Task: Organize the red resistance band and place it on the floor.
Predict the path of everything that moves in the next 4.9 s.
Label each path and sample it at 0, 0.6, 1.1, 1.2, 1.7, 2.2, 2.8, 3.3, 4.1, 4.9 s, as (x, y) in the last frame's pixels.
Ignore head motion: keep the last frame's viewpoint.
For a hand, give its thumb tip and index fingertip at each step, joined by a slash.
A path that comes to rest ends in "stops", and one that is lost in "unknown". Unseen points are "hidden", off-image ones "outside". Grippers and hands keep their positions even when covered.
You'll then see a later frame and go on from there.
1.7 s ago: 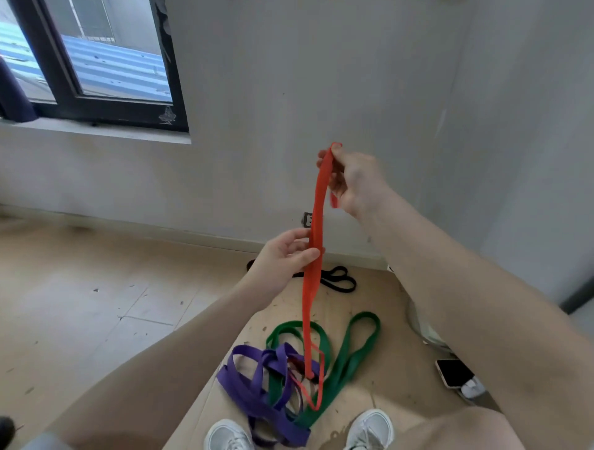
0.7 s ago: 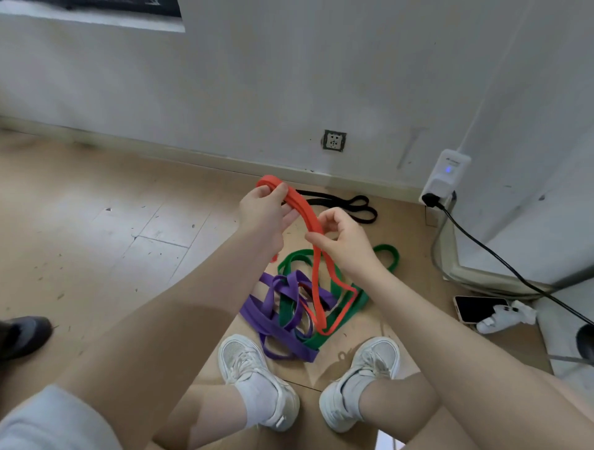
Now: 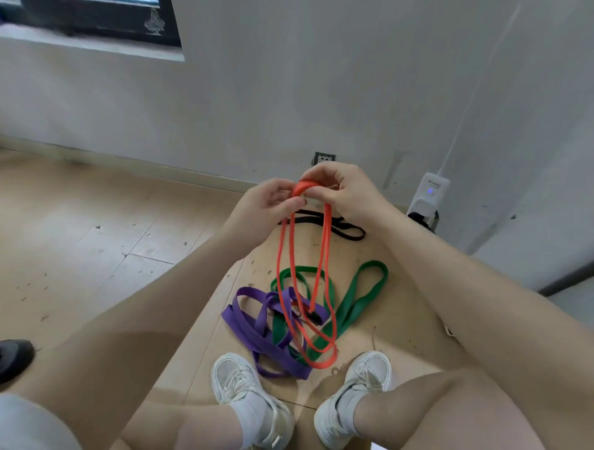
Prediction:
red resistance band: (325, 255) (342, 226) (332, 255) (314, 263) (315, 263) (301, 256) (297, 256) (294, 249) (298, 241) (293, 248)
left hand: (304, 201)/(306, 190) (280, 176)/(286, 172) (296, 173)/(305, 163) (303, 183)/(312, 176) (309, 193)/(315, 184) (313, 193)/(313, 181) (295, 192)/(300, 181) (296, 187)/(296, 175) (303, 179)/(304, 165) (295, 183)/(298, 170)
right hand: (299, 190)/(296, 182) (340, 168)/(332, 165) (311, 182)/(305, 170) (318, 204)/(311, 194) (312, 183)/(307, 171) (307, 180)/(317, 166) (295, 226)/(291, 217) (297, 225)/(288, 218) (304, 227)/(302, 222) (292, 217)/(276, 208)

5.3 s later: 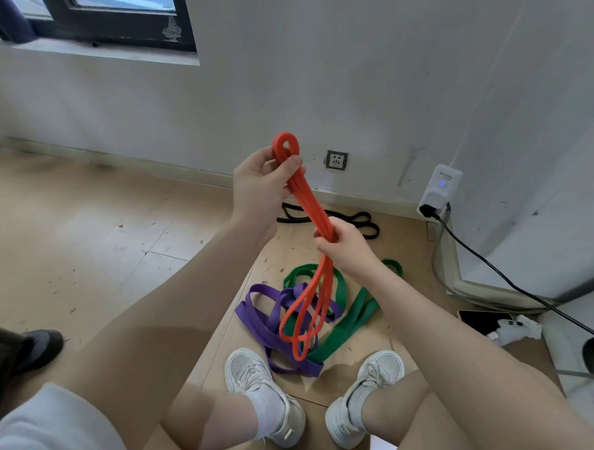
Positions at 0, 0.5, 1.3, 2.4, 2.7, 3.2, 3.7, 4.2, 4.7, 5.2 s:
red resistance band: (325, 234) (316, 234) (299, 245) (322, 249) (319, 247) (324, 253) (323, 254) (325, 255) (328, 255) (323, 261)
left hand: (297, 160)/(294, 152) (265, 209)/(265, 212) (261, 228)/(250, 225) (308, 249)/(311, 244) (309, 245)/(311, 241) (320, 245)/(320, 240) (315, 248)/(318, 244) (320, 249)/(318, 249) (314, 252)/(317, 249) (315, 252)/(320, 246)
right hand: (313, 241)/(313, 239) (355, 241)/(354, 232) (317, 235)/(319, 228) (381, 243)/(381, 244) (359, 282)/(361, 283) (374, 268)/(372, 273) (373, 249)/(372, 251) (355, 259)/(350, 258) (358, 255)/(367, 257) (368, 246)/(370, 243)

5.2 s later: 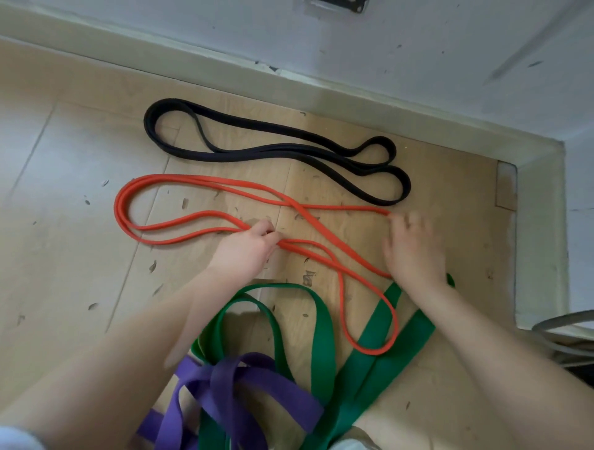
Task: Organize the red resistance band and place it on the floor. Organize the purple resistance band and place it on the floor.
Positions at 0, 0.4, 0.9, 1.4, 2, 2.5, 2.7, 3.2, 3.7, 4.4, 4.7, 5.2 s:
red resistance band: (288, 232) (295, 219) (277, 209) (278, 184) (261, 177) (247, 175) (247, 169) (300, 182) stops
left hand: (270, 243)/(280, 223) (249, 236)/(264, 215) (217, 219)/(223, 172) (207, 185)/(219, 163) (148, 215)/(114, 180) (127, 194)/(129, 191) (122, 160)/(118, 147) (156, 211)/(161, 162) (187, 386)/(206, 357) unknown
right hand: (388, 235)/(391, 222) (352, 260)/(346, 246) (307, 232)/(311, 190) (326, 188)/(316, 176) (278, 204)/(269, 164) (256, 175)/(257, 165) (253, 170)/(257, 161) (210, 306)/(208, 284) (219, 411)/(211, 393) unknown

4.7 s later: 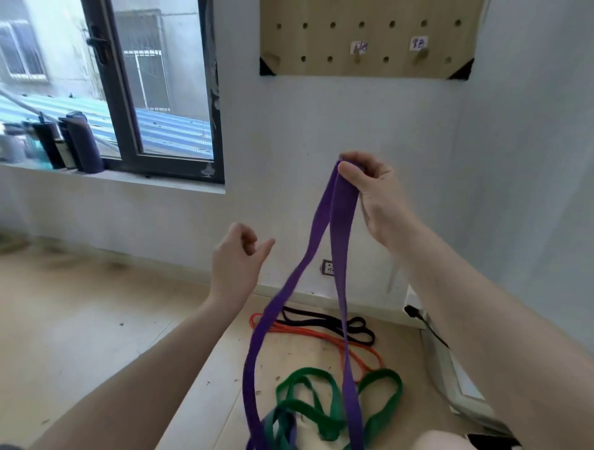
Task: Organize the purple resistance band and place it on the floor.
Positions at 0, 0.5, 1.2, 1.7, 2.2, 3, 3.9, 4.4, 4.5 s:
purple resistance band: (339, 255) (333, 326) (346, 350) (311, 333) (302, 284) (303, 262) (308, 342) (295, 352) (297, 357)
left hand: (271, 241)/(256, 237) (297, 269)/(305, 266) (274, 303)/(271, 289) (289, 275)/(295, 268) (299, 211)/(298, 202) (312, 169)/(308, 155) (294, 272)/(303, 279) (286, 296)/(296, 293) (287, 293)/(296, 292)
right hand: (337, 167)/(340, 156) (341, 225)/(344, 220) (341, 287)/(326, 281) (300, 254)/(299, 241) (328, 157)/(329, 153) (334, 157)/(343, 160) (312, 254)/(306, 250) (303, 261)/(292, 260) (305, 264)/(293, 268)

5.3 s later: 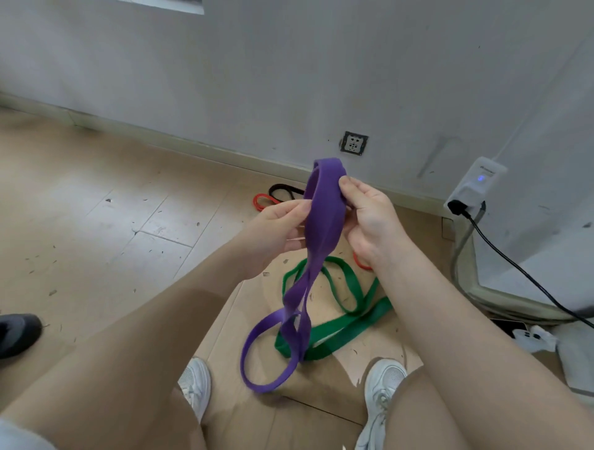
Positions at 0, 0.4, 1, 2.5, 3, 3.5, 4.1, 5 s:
purple resistance band: (311, 267) (313, 276) (303, 285) (354, 146) (318, 198) (307, 255) (287, 249) (306, 244)
left hand: (310, 207)/(327, 210) (309, 209)/(315, 201) (303, 218)/(306, 215) outside (328, 13)/(333, 21) (318, 223)/(318, 209) (283, 181)/(284, 187) (284, 212)/(298, 211)
right hand: (339, 179)/(333, 177) (330, 198)/(313, 199) (317, 221)/(315, 216) (374, 82)/(364, 81) (338, 147)/(329, 139) (330, 154)/(326, 157) (295, 234)/(292, 231) (321, 169)/(314, 170)

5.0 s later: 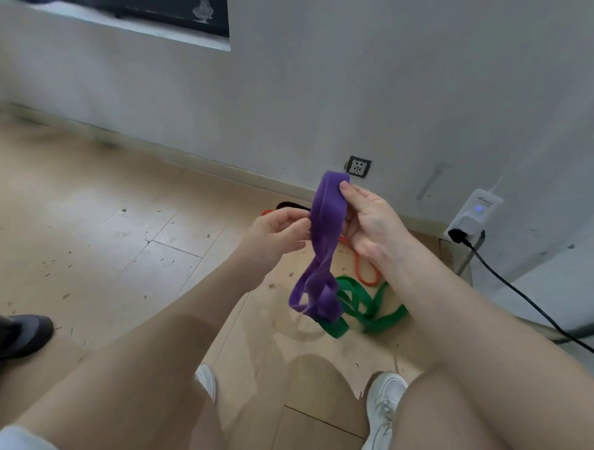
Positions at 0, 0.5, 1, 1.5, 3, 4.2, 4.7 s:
purple resistance band: (323, 249) (311, 264) (314, 274) (299, 256) (285, 272) (286, 272) (291, 287)
green resistance band: (357, 306) (357, 306) (357, 306) (357, 306) (328, 292) (381, 239) (367, 270)
left hand: (306, 219)/(318, 219) (312, 217)/(308, 214) (295, 209)/(290, 212) (300, 206)/(307, 202) (292, 237)/(296, 226) (263, 234)/(263, 227) (284, 230)/(285, 225)
right hand: (338, 185)/(333, 185) (334, 196)/(333, 212) (318, 253)/(307, 245) (316, 235)/(308, 227) (338, 276)/(299, 259) (425, 213)/(447, 201) (398, 264)/(406, 258)

